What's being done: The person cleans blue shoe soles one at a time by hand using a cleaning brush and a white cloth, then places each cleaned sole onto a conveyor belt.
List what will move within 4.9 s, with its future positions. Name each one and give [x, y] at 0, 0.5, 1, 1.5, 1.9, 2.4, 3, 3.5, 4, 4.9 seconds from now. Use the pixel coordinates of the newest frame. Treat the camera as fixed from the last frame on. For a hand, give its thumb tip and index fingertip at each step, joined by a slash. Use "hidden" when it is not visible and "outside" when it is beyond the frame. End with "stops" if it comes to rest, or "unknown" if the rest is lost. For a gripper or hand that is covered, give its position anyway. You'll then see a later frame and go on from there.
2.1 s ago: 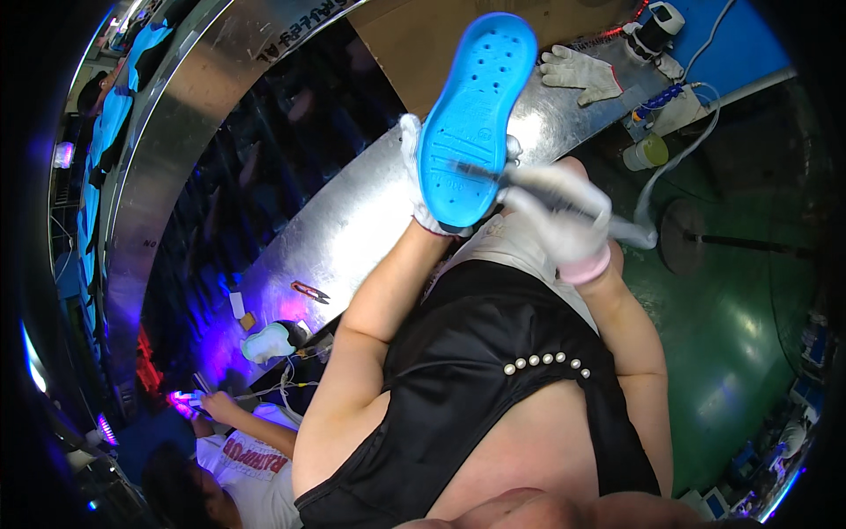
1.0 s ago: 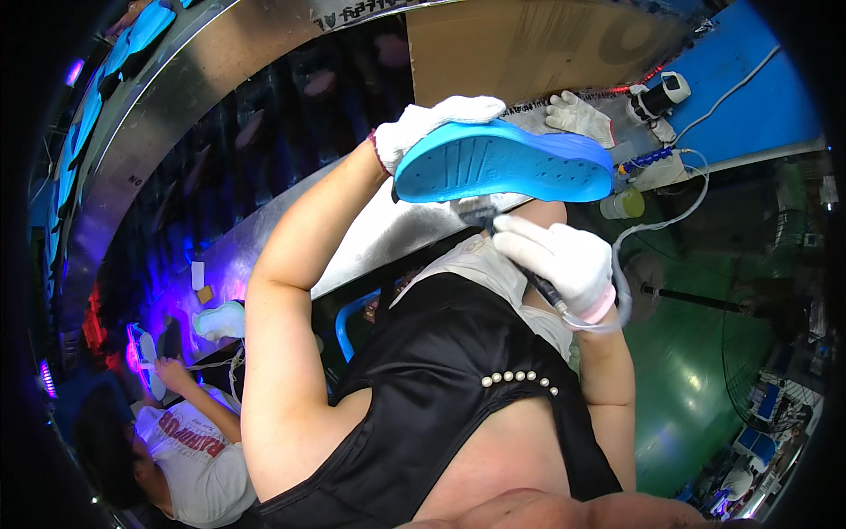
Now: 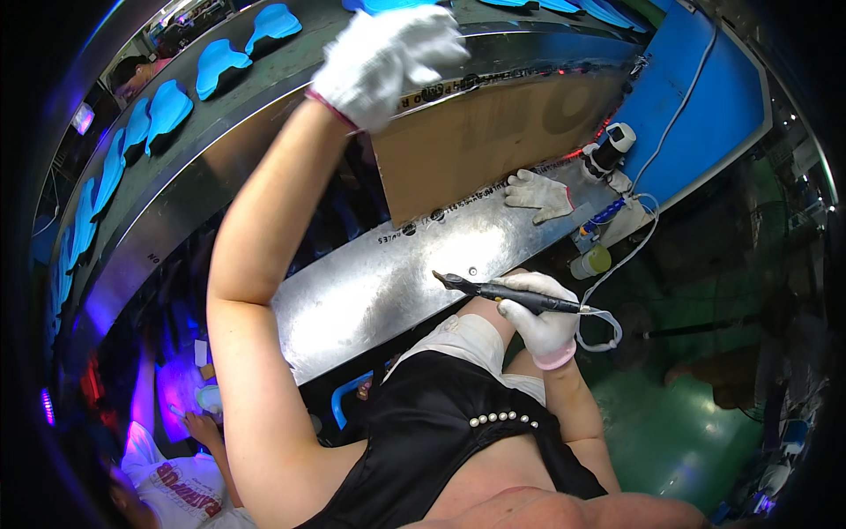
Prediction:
black brush with hose: [509, 294] [525, 272] [542, 263] [512, 277] [488, 302] [445, 323] [467, 331] [462, 342] [490, 331] [503, 293]
blue shoe sole: [274, 24] [274, 24] [426, 276] [432, 262] [439, 240] [443, 241] [470, 259] [470, 271] [457, 260] hidden
left hand: [434, 36]/outside [266, 59]/[259, 54] [425, 325]/[418, 314] [403, 263]/[453, 270] [412, 248]/[453, 241] [412, 252]/[462, 248] [421, 225]/[473, 241] [448, 232]/[467, 240] [424, 233]/[447, 224] [310, 19]/outside
right hand: [496, 303]/[503, 281] [520, 278]/[523, 262] [541, 264]/[545, 255] [509, 273]/[511, 268] [465, 297]/[472, 285] [449, 325]/[447, 304] [468, 340]/[458, 325] [469, 345]/[454, 330] [494, 330]/[479, 315] [496, 307]/[509, 287]

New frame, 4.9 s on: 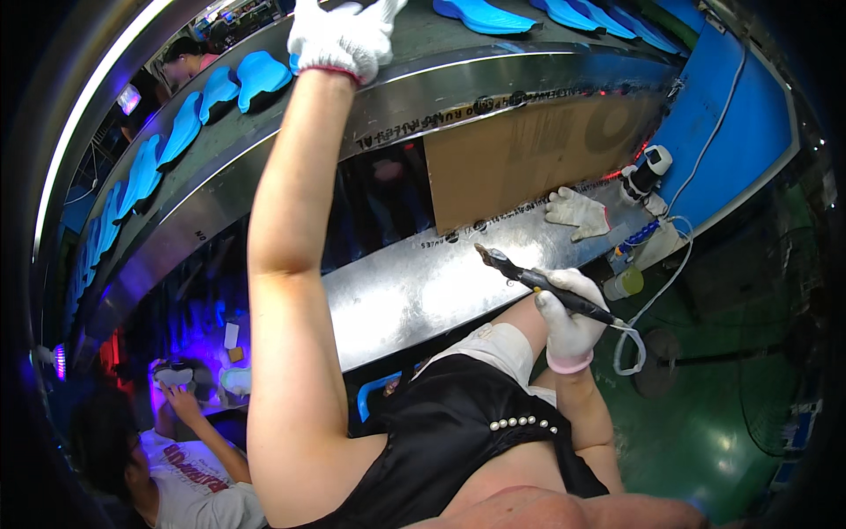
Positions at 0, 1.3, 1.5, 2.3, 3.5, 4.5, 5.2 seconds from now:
black brush with hose: [545, 286] [540, 292] [530, 266] [521, 295] [494, 343] [526, 309] [587, 293]
blue shoe sole: [262, 75] [466, 265] [487, 271] [482, 255] [494, 271] [399, 25] hidden
blue shoe sole: [218, 90] [218, 90] [218, 90] [218, 90] [218, 90] [218, 90] [337, 107]
left hand: [390, 26]/[392, 1] [429, 265]/[479, 276] [445, 269]/[495, 271] [425, 259]/[487, 248] [468, 238]/[484, 232] [352, 44]/[437, 49] [355, 209]/[355, 191]
right hand: [538, 299]/[551, 281] [546, 285]/[545, 282] [505, 269]/[511, 261] [490, 310]/[496, 292] [498, 347]/[485, 327] [509, 322]/[521, 304] [579, 294]/[583, 279]

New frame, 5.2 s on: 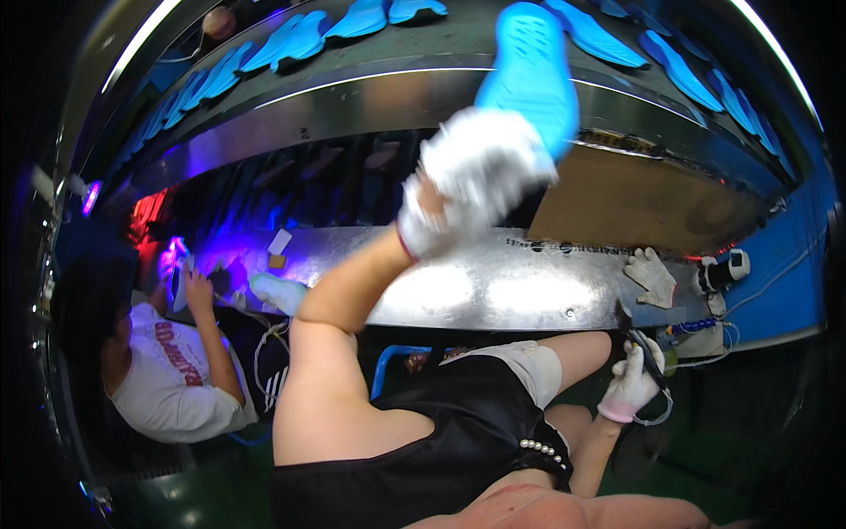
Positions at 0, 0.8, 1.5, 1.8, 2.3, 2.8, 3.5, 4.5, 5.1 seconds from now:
black brush with hose: [642, 349] [597, 334] [590, 313] [598, 318] [596, 331] [564, 348] [586, 358] [614, 347] [631, 339]
blue shoe sole: [529, 82] [560, 284] [579, 293] [587, 282] [585, 272] [594, 316] [589, 294] outside hidden
blue shoe sole: [416, 8] [416, 8] [416, 8] [416, 8] [416, 8] [416, 8] [416, 8] [416, 8] [523, 97]
left hand: [525, 182]/[532, 167] [525, 268]/[566, 297] [531, 280]/[574, 302] [526, 270]/[586, 298] [537, 249]/[582, 273] [579, 269]/[593, 301] [576, 260]/[585, 271] [542, 26]/[554, 12] [502, 185]/[507, 166]
right hand: [636, 347]/[644, 336] [600, 333]/[595, 331] [581, 310]/[592, 305] [589, 315]/[597, 308] [569, 335]/[579, 324] [556, 356]/[562, 337] [583, 368]/[579, 349] [604, 356]/[626, 345] [627, 343]/[635, 335]

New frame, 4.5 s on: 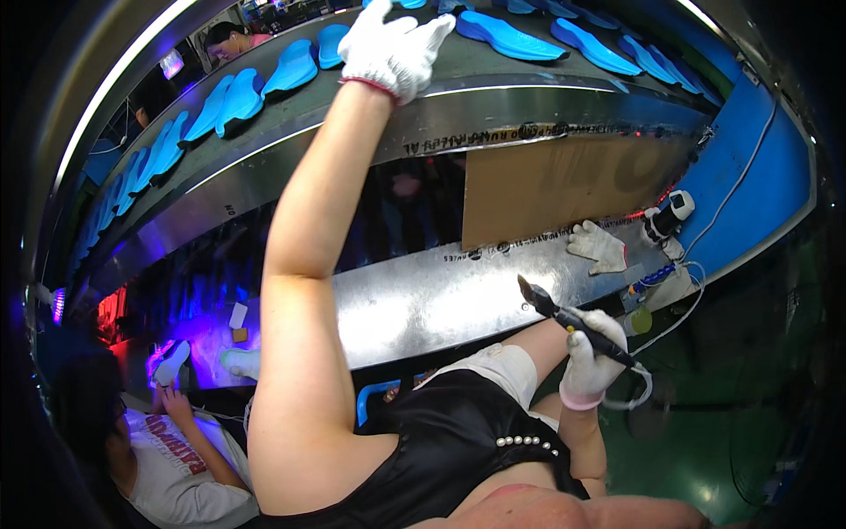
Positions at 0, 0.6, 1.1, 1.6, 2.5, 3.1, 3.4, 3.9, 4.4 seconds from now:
black brush with hose: [574, 324] [592, 308] [582, 319] [506, 327] [498, 361] [494, 371] [520, 351] [546, 337] [553, 345]
blue shoe sole: [332, 45] [414, 126] [484, 300] [498, 278] [510, 276] [528, 313] [524, 305] [515, 280] [465, 142]
left hand: [427, 42]/[437, 23] [419, 214]/[419, 194] [445, 284]/[480, 297] [453, 280]/[505, 285] [460, 263]/[519, 276] [506, 260]/[526, 282] [502, 269]/[520, 263] [497, 225]/[514, 253] [393, 108]/[492, 128]
right hand: [567, 336]/[585, 319] [590, 313]/[595, 303] [589, 319]/[585, 315] [506, 314]/[511, 309] [500, 349]/[508, 338] [497, 370]/[491, 358] [519, 368]/[507, 348] [540, 356]/[533, 343] [535, 363]/[552, 345]

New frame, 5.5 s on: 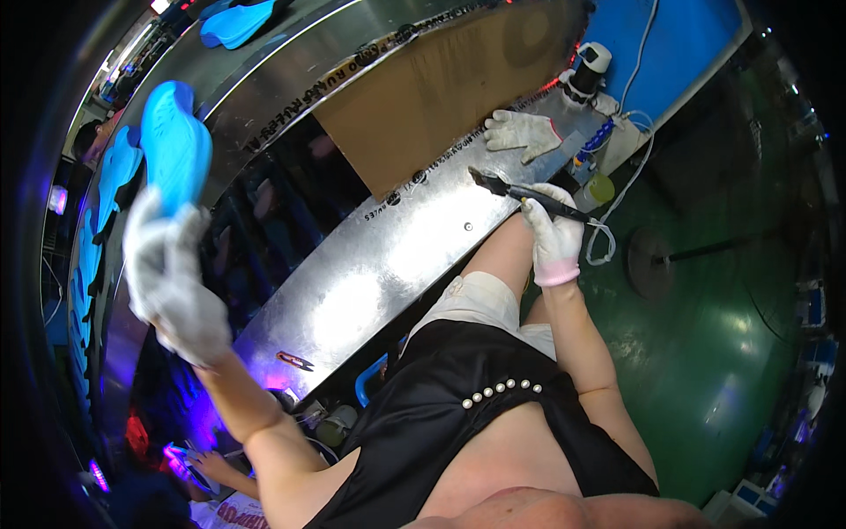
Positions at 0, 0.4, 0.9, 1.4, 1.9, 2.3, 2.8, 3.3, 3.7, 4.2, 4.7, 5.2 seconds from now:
black brush with hose: [529, 196] [525, 205] [451, 203] [426, 273] [439, 303] [449, 302] [464, 284] [483, 274] [476, 221] [472, 226] [503, 223] [526, 198]
blue shoe sole: [176, 148] [401, 252] [424, 239] [400, 232] [403, 220] [441, 239] [424, 234] [406, 223] [410, 197] [408, 225] hidden hidden
blue shoe sole: [122, 161] [122, 161] [122, 161] [122, 161] [122, 161] [122, 161] [122, 161] [122, 161] [122, 161] [122, 161] [122, 161] [176, 166]
left hand: [186, 222]/[185, 211] [418, 295]/[403, 293] [391, 239]/[439, 230] [371, 242]/[420, 219] [364, 206]/[432, 198] [421, 208]/[449, 214] [403, 236]/[421, 192] [380, 174]/[421, 200] [361, 176]/[444, 178] [363, 204]/[432, 192] [172, 82]/[168, 39] [211, 238]/[210, 216]
right hand: [523, 201]/[530, 187] [530, 204]/[525, 199] [441, 210]/[448, 214] [412, 274]/[413, 258] [442, 302]/[432, 292] [465, 307]/[437, 310] [478, 298]/[452, 283] [483, 282]/[468, 266] [469, 242]/[465, 230] [454, 226]/[455, 213] [508, 228]/[511, 207] [520, 202]/[524, 188]

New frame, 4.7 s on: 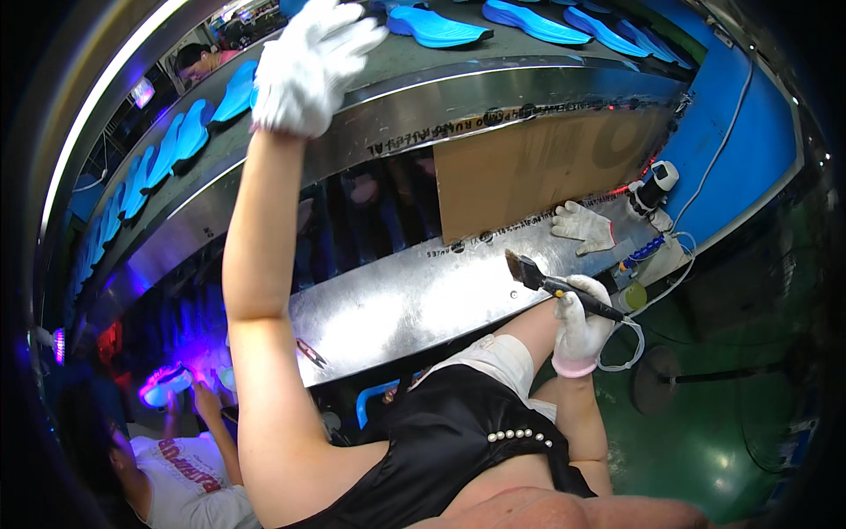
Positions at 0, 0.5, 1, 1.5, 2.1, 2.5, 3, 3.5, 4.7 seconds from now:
black brush with hose: [563, 290] [583, 280] [575, 281] [503, 294] [511, 304] [486, 341] [489, 357] [507, 358] [537, 315]
blue shoe sole: [238, 90] [335, 121] [465, 287] [487, 269] [491, 264] [490, 261] [509, 295] [496, 285] [382, 109]
left hand: [356, 53]/[368, 16] [336, 193]/[341, 176] [420, 279]/[449, 287] [444, 272]/[496, 275] [438, 271]/[499, 269] [441, 244]/[507, 253] [485, 244]/[512, 266] [479, 237]/[495, 251] [315, 111]/[421, 111]
right hand: [566, 295]/[573, 279] [577, 282]/[584, 272] [585, 283]/[578, 278] [495, 287]/[500, 280] [504, 300]/[511, 291] [480, 340]/[490, 322] [487, 363]/[482, 346] [522, 355]/[506, 339] [531, 332]/[536, 311]

